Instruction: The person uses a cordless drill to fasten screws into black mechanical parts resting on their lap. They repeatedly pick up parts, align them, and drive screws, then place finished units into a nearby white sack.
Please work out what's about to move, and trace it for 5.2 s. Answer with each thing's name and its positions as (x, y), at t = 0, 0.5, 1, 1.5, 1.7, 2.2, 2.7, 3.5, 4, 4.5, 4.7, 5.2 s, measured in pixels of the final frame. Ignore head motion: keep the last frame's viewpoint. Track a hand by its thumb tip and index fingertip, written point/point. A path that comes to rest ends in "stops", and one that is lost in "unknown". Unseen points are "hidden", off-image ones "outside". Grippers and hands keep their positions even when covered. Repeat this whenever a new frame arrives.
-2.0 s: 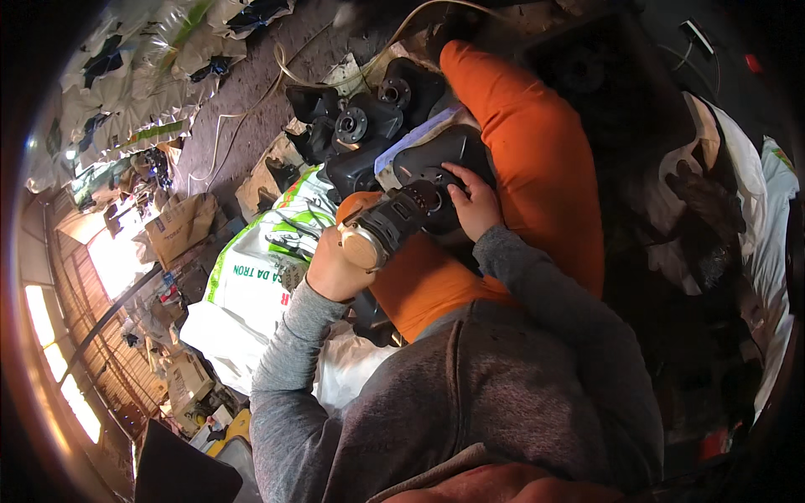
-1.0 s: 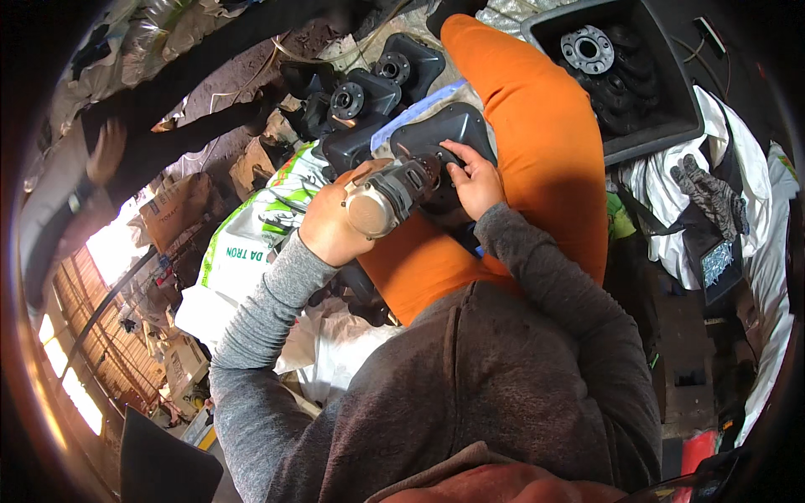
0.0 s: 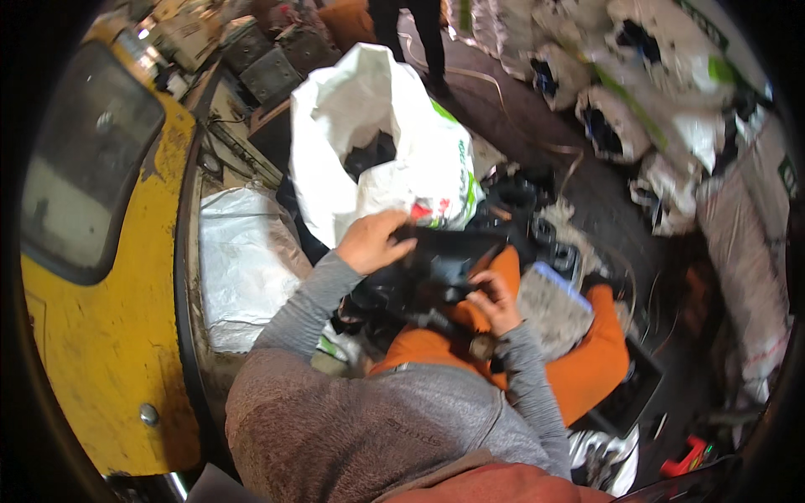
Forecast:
grey cordless drill: (455, 334) (455, 334) (455, 334) (455, 334) (455, 334) (455, 334) (455, 334) (470, 341) (468, 326) (465, 320) (466, 323) (473, 340)
black square housing with flange fitted: (440, 264) (433, 249) stops
black square housing: hidden hidden (395, 156) (348, 120) (328, 106) (547, 308) (544, 324) (546, 318) stops
round black flange with holes: (625, 366) (625, 366) (625, 366) (625, 366) (625, 366) (622, 361) (627, 367) (548, 317) stops
left hand: (418, 256)/(417, 225) (385, 144)/(371, 132) (406, 179)/(404, 180) (362, 136)/(361, 132) (317, 104)/(315, 99) (553, 304)/(556, 296) (555, 321)/(555, 309) (449, 338)/(477, 325) (451, 330)/(474, 318) (451, 325)/(473, 315) (451, 328)/(474, 316) (453, 339)/(478, 325)
right hand: (473, 300)/(474, 283) (486, 312)/(485, 299) (622, 425)/(625, 420) (603, 469)/(606, 467) (601, 469)/(604, 467) (612, 373)/(615, 368) (616, 377)/(624, 372) (559, 316)/(563, 313) (577, 501)/(584, 502) (564, 493)/(577, 498) (564, 494)/(574, 498) (568, 496)/(581, 497)

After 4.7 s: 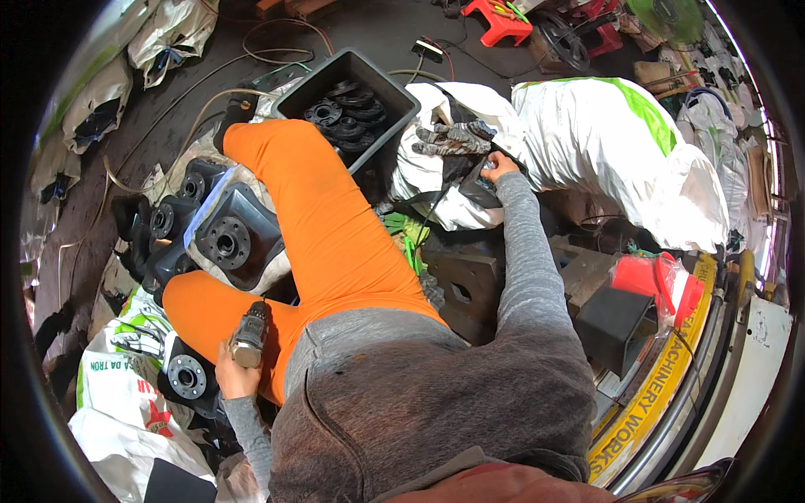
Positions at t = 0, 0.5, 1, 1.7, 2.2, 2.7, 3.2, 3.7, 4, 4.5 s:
grey cordless drill: (249, 336) (265, 328) (266, 322) (264, 316) (266, 319) (259, 326) (214, 363) (225, 344) (229, 345) (193, 346)
handful of silver screws: hidden hidden hidden hidden hidden hidden (349, 191) (276, 249) (277, 257) (281, 241)
left hand: (254, 359)/(238, 334) (265, 356)/(246, 328) (270, 339)/(252, 316) (268, 337)/(252, 316) (268, 344)/(252, 318) (263, 349)/(250, 328) (237, 372)/(188, 330) (243, 359)/(222, 331) (242, 362)/(218, 329) (209, 360)/(192, 333)
right hand: (481, 174)/(490, 159) (486, 164)/(491, 147) (462, 141)/(466, 129) (444, 134)/(448, 126) (453, 139)/(455, 133) (525, 162)/(521, 150) (350, 173)/(326, 164) (262, 234)/(247, 242) (256, 247)/(247, 259) (266, 225)/(256, 230)

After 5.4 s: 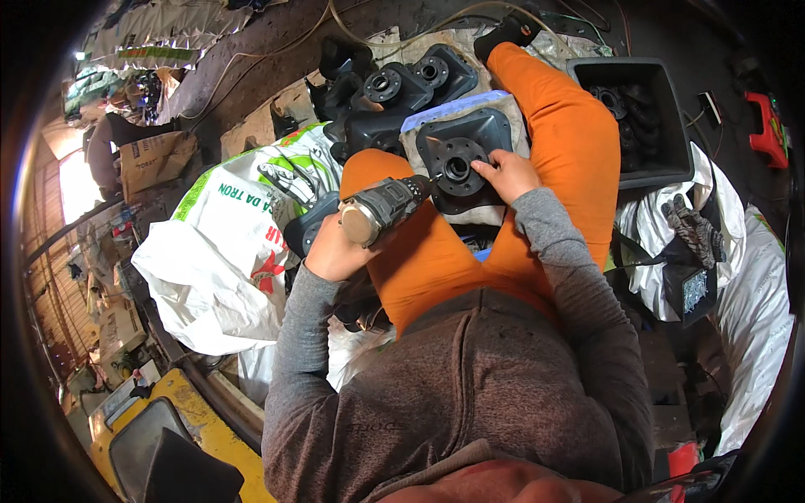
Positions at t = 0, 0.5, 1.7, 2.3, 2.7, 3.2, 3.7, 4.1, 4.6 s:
grey cordless drill: (381, 209) (382, 235) (395, 217) (415, 218) (387, 251) (408, 258) (389, 263) (385, 261) (365, 218)
handful of silver screws: hidden hidden hidden hidden (507, 154) (500, 203) (494, 204) (487, 208) (499, 183)
left hand: (389, 238)/(382, 200) (388, 260)/(391, 221) (388, 246)/(399, 206) (407, 242)/(415, 206) (396, 275)/(402, 235) (416, 284)/(420, 244) (400, 289)/(402, 256) (396, 289)/(397, 247) (376, 244)/(374, 212)
right hand: (479, 164)/(494, 168) (477, 181)/(485, 189) (472, 148)/(485, 150) (471, 153)/(482, 155) (498, 135)/(488, 131) (505, 179)/(475, 173) (491, 189)/(475, 177) (485, 188)/(471, 181) (507, 176)/(497, 167)

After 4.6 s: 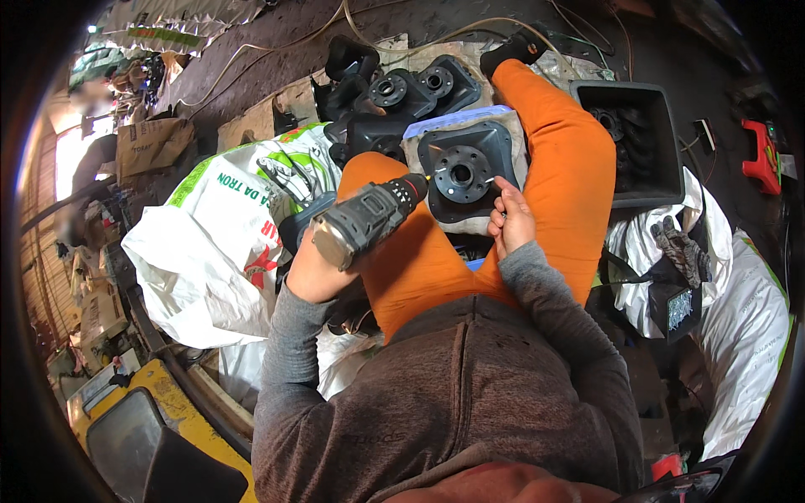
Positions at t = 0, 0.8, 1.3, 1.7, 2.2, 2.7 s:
grey cordless drill: (366, 219) (383, 194) (397, 194) (389, 179) (414, 258) (391, 259)
handful of silver screws: (496, 195) hidden hidden hidden (503, 218) (480, 209)
left hand: (376, 246)/(375, 213) (381, 227)/(384, 192) (377, 217)/(388, 190) (400, 214)/(394, 184) (424, 292)/(428, 251) (401, 292)/(407, 259)
right hand: (505, 188)/(495, 179) (480, 171)/(480, 171) (480, 177)/(479, 175) (478, 171)/(480, 170) (522, 187)/(486, 184) (491, 212)/(483, 199)

